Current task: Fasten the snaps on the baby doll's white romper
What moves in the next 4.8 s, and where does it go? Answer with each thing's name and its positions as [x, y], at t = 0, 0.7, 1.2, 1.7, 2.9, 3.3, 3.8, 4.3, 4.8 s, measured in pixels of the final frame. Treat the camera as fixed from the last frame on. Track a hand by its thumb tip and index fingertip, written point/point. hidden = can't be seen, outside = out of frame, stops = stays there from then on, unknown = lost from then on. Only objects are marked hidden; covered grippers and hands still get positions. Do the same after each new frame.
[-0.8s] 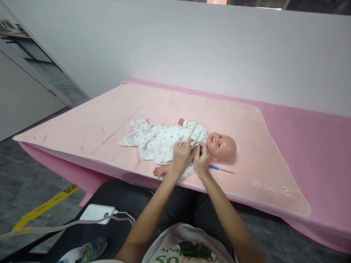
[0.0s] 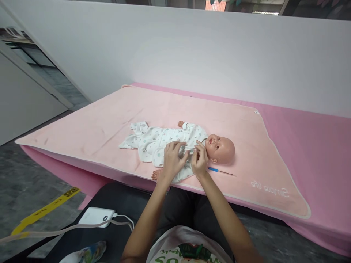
left hand: [187, 151]/[186, 145] [182, 147]/[183, 146] [181, 145]/[182, 145] [184, 149]/[185, 146] [171, 152]/[173, 147] [171, 151]/[172, 152] [170, 150]/[172, 146] [170, 148]/[169, 147] [166, 145]/[167, 145]

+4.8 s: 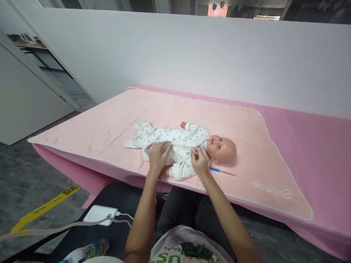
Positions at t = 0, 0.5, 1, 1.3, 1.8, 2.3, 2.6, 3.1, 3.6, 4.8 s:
glass thermometer with blue end: [223, 172] [223, 172] [223, 172] [223, 172] [223, 172] [223, 180] [212, 144] [200, 132] hidden hidden
left hand: [170, 145]/[170, 145] [175, 149]/[174, 147] [173, 146]/[173, 144] [152, 141]/[157, 136] [196, 145]/[197, 144] [191, 134]/[188, 138] [194, 120]/[194, 122] [197, 122]/[198, 121] [197, 126]/[195, 126] [194, 128]/[195, 126]
right hand: [194, 151]/[192, 151] [195, 151]/[193, 151] [194, 152]/[192, 151] [196, 151]/[195, 149] [232, 183]/[230, 174] [238, 180]/[235, 179] [227, 150]/[223, 147] [206, 127]/[207, 126] [201, 127]/[203, 124] [219, 143]/[220, 139]

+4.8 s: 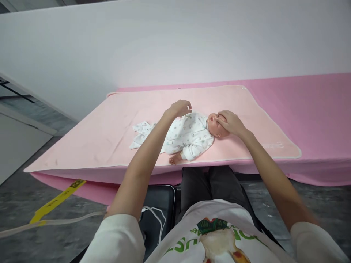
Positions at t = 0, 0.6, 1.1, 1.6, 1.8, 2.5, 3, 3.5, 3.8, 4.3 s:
left hand: [190, 112]/[190, 111] [185, 114]/[184, 120] [184, 114]/[183, 120] [180, 113]/[184, 116] [180, 116]/[184, 117] [180, 115]/[184, 114] [184, 114]/[184, 116] stops
right hand: [217, 119]/[216, 116] [222, 111]/[217, 115] [224, 111]/[218, 114] [228, 108]/[220, 110] [224, 112]/[219, 116] [230, 107]/[223, 107] [226, 110]/[219, 114] [225, 112]/[219, 116] [229, 108]/[221, 111] [226, 111]/[219, 113]

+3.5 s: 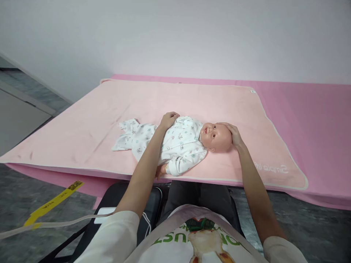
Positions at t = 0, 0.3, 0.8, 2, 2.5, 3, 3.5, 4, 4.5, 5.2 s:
left hand: [178, 116]/[180, 118] [178, 115]/[180, 119] [180, 114]/[180, 119] [182, 117]/[180, 120] [182, 120]/[181, 121] [183, 123]/[182, 117] [191, 147]/[193, 137] [184, 128]/[187, 133] [181, 123]/[182, 126] [194, 146]/[194, 144]
right hand: [225, 124]/[217, 126] [231, 120]/[221, 121] [227, 123]/[218, 123] [229, 122]/[221, 121] [228, 122]/[220, 120] [227, 123]/[220, 122] [222, 128]/[219, 125] [192, 149]/[191, 151] [184, 123]/[181, 124] [219, 145]/[212, 142]

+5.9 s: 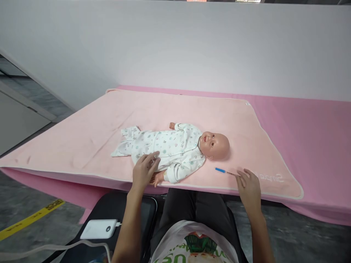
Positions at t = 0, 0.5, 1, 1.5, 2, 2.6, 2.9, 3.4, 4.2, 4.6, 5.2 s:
left hand: [159, 159]/[158, 153] [179, 151]/[184, 147] [190, 143]/[193, 140] [186, 142]/[193, 139] [188, 143]/[192, 139] [189, 147]/[193, 143] [189, 147]/[194, 143] [187, 149]/[190, 134] [187, 147]/[186, 135] [188, 150]/[189, 139] [173, 148]/[179, 144]
right hand: [238, 176]/[236, 172] [193, 150]/[190, 142] [193, 152]/[192, 141] [191, 147]/[192, 142] [193, 147]/[190, 145] [193, 147]/[191, 143] [192, 147]/[192, 145] [193, 148]/[190, 147] [190, 149]/[187, 147] [193, 149]/[187, 146] [183, 151]/[180, 145]

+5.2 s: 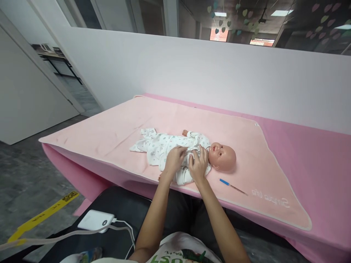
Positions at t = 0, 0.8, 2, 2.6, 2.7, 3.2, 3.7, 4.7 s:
left hand: [185, 151]/[190, 149] [182, 150]/[187, 147] [186, 154]/[188, 154] [190, 156]/[190, 155] [191, 154]/[190, 155] [175, 155]/[177, 154] [171, 156]/[179, 152] [176, 158]/[180, 154]
right hand: [193, 156]/[191, 151] [191, 155]/[188, 156] [192, 152]/[189, 152] [195, 152]/[190, 152] [195, 152]/[190, 151] [180, 157]/[176, 157] [179, 156]/[176, 156] [183, 154]/[180, 154]

